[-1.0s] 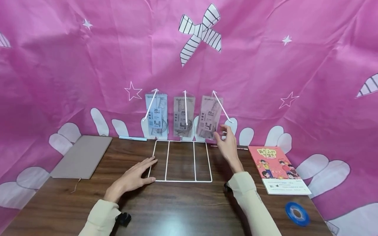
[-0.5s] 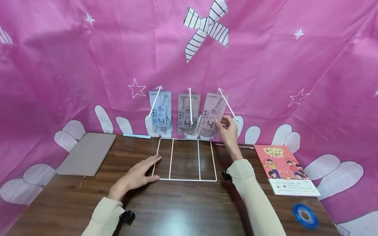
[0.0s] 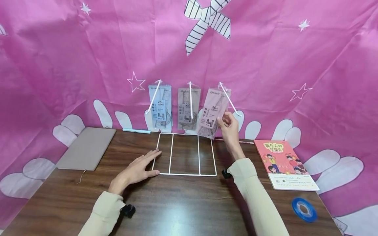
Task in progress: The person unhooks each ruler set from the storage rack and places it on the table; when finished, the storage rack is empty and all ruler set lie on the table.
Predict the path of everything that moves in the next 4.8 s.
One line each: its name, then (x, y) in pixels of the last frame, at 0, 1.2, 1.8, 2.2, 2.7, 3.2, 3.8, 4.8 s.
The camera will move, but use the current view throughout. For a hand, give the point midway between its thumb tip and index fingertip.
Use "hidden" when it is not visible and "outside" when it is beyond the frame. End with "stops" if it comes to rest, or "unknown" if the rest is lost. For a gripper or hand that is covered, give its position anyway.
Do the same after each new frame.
pink ruler set packet: (213, 113) (221, 129) (226, 136) (229, 144) (233, 151) (239, 159) (253, 166) (260, 172)
right hand: (223, 116) (232, 131) (236, 139) (238, 145) (240, 150) (243, 157) (253, 161) (265, 166)

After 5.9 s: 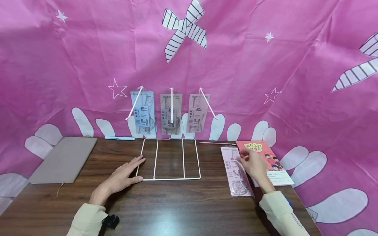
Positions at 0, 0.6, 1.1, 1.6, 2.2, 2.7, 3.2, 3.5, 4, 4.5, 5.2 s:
pink ruler set packet: (198, 113) (198, 113) (197, 113) (197, 113) (199, 119) (202, 124) (203, 128) (204, 131) (206, 134) (210, 140) (216, 148)
right hand: (243, 157) (212, 128) (204, 118) (203, 119) (205, 124) (207, 129) (208, 133) (210, 135) (211, 140) (213, 145) (218, 153)

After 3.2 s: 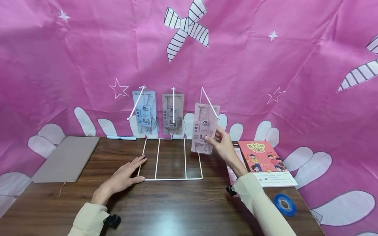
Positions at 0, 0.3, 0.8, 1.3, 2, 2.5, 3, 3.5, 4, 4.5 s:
pink ruler set packet: (205, 128) (206, 132) (208, 135) (212, 140) (217, 149) (224, 153) (230, 155) (222, 164) (219, 165) (218, 168)
right hand: (210, 133) (212, 135) (213, 140) (215, 145) (220, 153) (226, 157) (234, 159) (226, 167) (224, 168) (223, 169)

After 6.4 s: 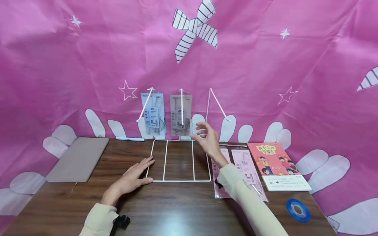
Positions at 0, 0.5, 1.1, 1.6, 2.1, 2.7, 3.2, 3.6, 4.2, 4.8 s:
gray ruler set packet: (181, 115) (181, 115) (180, 116) (180, 119) (180, 124) (182, 130) (182, 135) (182, 139) (184, 145) (184, 151)
right hand: (197, 130) (189, 124) (188, 120) (188, 122) (189, 127) (191, 134) (191, 139) (191, 142) (193, 149) (194, 156)

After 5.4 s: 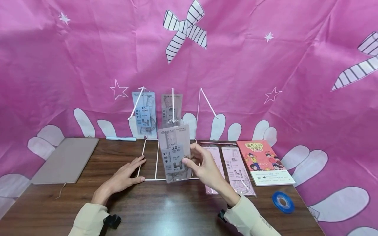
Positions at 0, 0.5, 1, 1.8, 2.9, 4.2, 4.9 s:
gray ruler set packet: (176, 153) (161, 167) (151, 186) (156, 205) stops
gray ruler set packet: (172, 110) (172, 110) (172, 110) (172, 110) (172, 110) (160, 115) (159, 121)
right hand: (185, 158) (172, 170) (159, 185) (156, 199) (179, 129) (178, 122) (179, 128)

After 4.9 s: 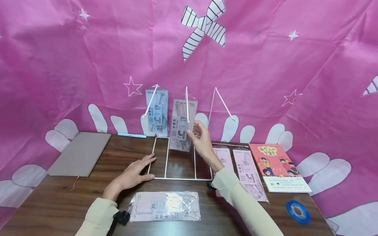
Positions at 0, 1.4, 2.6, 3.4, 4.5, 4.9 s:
gray ruler set packet: (183, 125) (185, 141) (188, 154) (210, 174) (236, 216) (237, 217)
right hand: (191, 128) (194, 146) (199, 159) (223, 175) (239, 209) (235, 203)

